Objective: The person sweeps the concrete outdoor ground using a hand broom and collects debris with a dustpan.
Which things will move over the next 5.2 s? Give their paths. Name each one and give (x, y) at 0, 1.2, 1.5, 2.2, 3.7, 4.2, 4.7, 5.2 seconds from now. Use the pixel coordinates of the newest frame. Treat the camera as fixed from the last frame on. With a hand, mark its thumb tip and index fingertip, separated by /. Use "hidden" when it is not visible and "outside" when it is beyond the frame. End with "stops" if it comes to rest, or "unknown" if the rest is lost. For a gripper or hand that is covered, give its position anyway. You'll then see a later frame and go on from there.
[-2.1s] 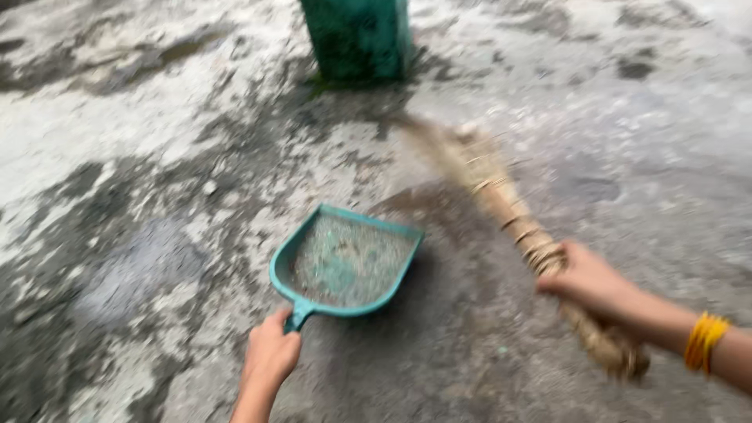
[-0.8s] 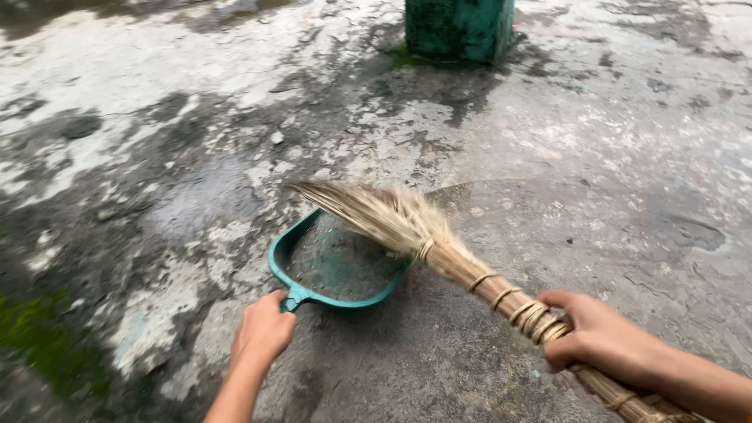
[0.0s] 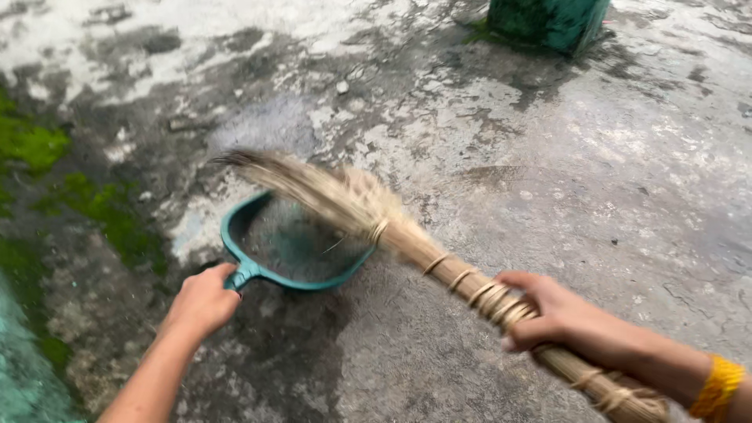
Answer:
teal plastic dustpan: (296, 241) (96, 193) (79, 182) (102, 189) (11, 190) outside (9, 155) (33, 154)
straw hand broom: (432, 261) (503, 237) (353, 303) (388, 212) (327, 270) (299, 240) (254, 245) (325, 198)
left hand: (233, 295)/(234, 267) (127, 294)/(102, 283) (102, 282)/(74, 269) (107, 291)/(93, 282) (30, 301)/(2, 286) (2, 287)/outside (12, 271)/outside (40, 262)/(20, 246)
right hand: (505, 336)/(494, 295) (511, 288)/(524, 266) (425, 351)/(434, 316) (467, 217)/(457, 206) (396, 277)/(400, 252) (370, 295)/(365, 258) (307, 314)/(295, 264) (360, 275)/(368, 230)

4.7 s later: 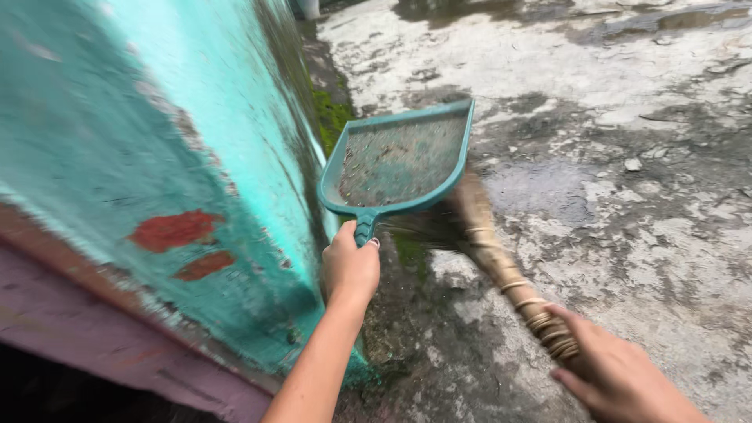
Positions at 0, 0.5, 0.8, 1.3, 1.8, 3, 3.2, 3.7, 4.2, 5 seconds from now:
teal plastic dustpan: (397, 162) (407, 164) (410, 162) (389, 157) (421, 144) (464, 197) (497, 193) (656, 224) (707, 249) (657, 244)
straw hand broom: (512, 282) (598, 261) (641, 278) (688, 275) (514, 312) outside outside outside outside outside
left hand: (372, 242)/(358, 226) (386, 241)/(373, 225) (395, 243)/(381, 228) (385, 239)/(368, 228) (408, 224)/(389, 209) (445, 262)/(430, 244) (472, 257)/(458, 236) (590, 268)/(580, 243) (626, 277)/(622, 256) (586, 269)/(580, 250)
right hand: (556, 377)/(550, 317) (628, 363)/(647, 314) (730, 375)/(732, 325) outside (581, 378)/(590, 357) outside outside outside outside outside

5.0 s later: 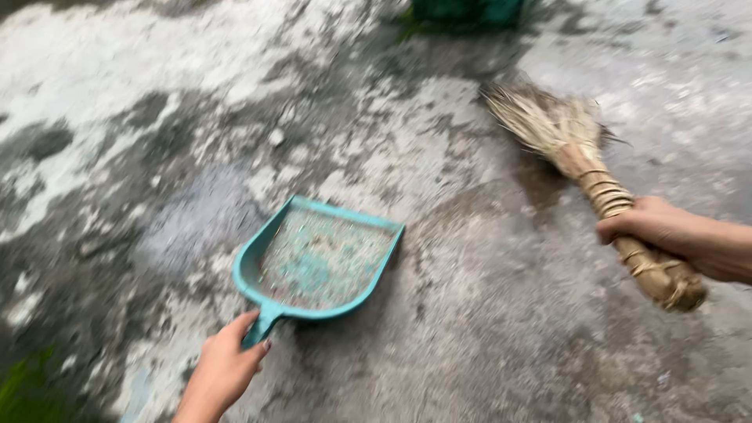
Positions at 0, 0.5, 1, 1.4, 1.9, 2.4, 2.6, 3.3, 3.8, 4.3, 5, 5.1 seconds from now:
teal plastic dustpan: (318, 261) (302, 268) (307, 272) (290, 291) (260, 304) (231, 333) (192, 371) (214, 366) (277, 319) (284, 234) (92, 258) (70, 271)
straw hand broom: (593, 182) (502, 216) (584, 205) (421, 285) (498, 218) (455, 202) (499, 201) (470, 222) (571, 247) (518, 240) (436, 307) (464, 250)
left hand: (267, 344)/(256, 315) (255, 352)/(239, 331) (246, 379)/(227, 352) (245, 372)/(231, 355) (202, 392)/(198, 367) outside/(156, 413) outside outside (196, 418)/(193, 384) (259, 316)/(244, 302) (100, 387)/(76, 377) (78, 408)/(57, 395)
right hand: (600, 238)/(612, 239) (586, 306)/(584, 269) (589, 272)/(605, 264) (495, 365)/(488, 328) (541, 291)/(546, 273) (535, 308)/(525, 273) (526, 287)/(527, 259) (529, 343)/(527, 302) (570, 326)/(582, 322) (602, 360)/(584, 301) (535, 366)/(520, 337) (531, 336)/(528, 306)

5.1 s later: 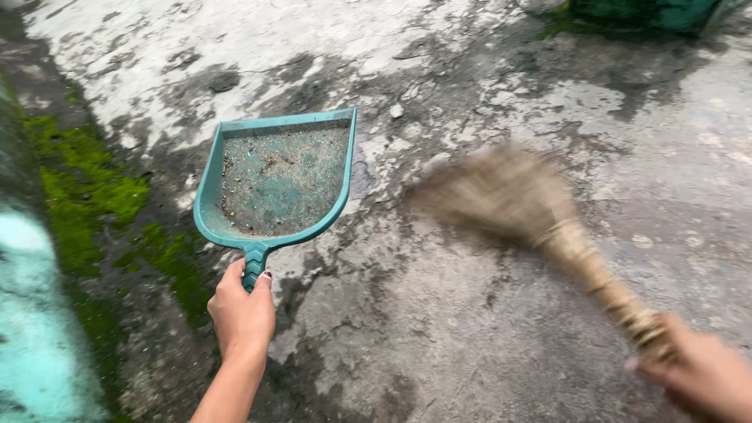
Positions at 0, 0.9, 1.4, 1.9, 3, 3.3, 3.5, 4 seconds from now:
teal plastic dustpan: (277, 181) (179, 225) (132, 238) (128, 242) (183, 224) (304, 194) (371, 190) (443, 184)
straw hand broom: (587, 268) (530, 270) (388, 417) (536, 274) (538, 266) (508, 328) (617, 280) (689, 248)
left hand: (263, 278)/(250, 265) (178, 333)/(164, 321) (147, 349)/(133, 341) (144, 352)/(130, 341) (186, 330)/(169, 319) (286, 289)/(269, 273) (340, 280)/(324, 263) (419, 266)/(403, 251)
right hand: (650, 381)/(654, 349) (571, 372)/(591, 346) outside/(476, 415) (536, 371)/(582, 354) (568, 353)/(595, 330) (572, 406)/(574, 361) (675, 366)/(686, 338) (718, 328)/(749, 316)

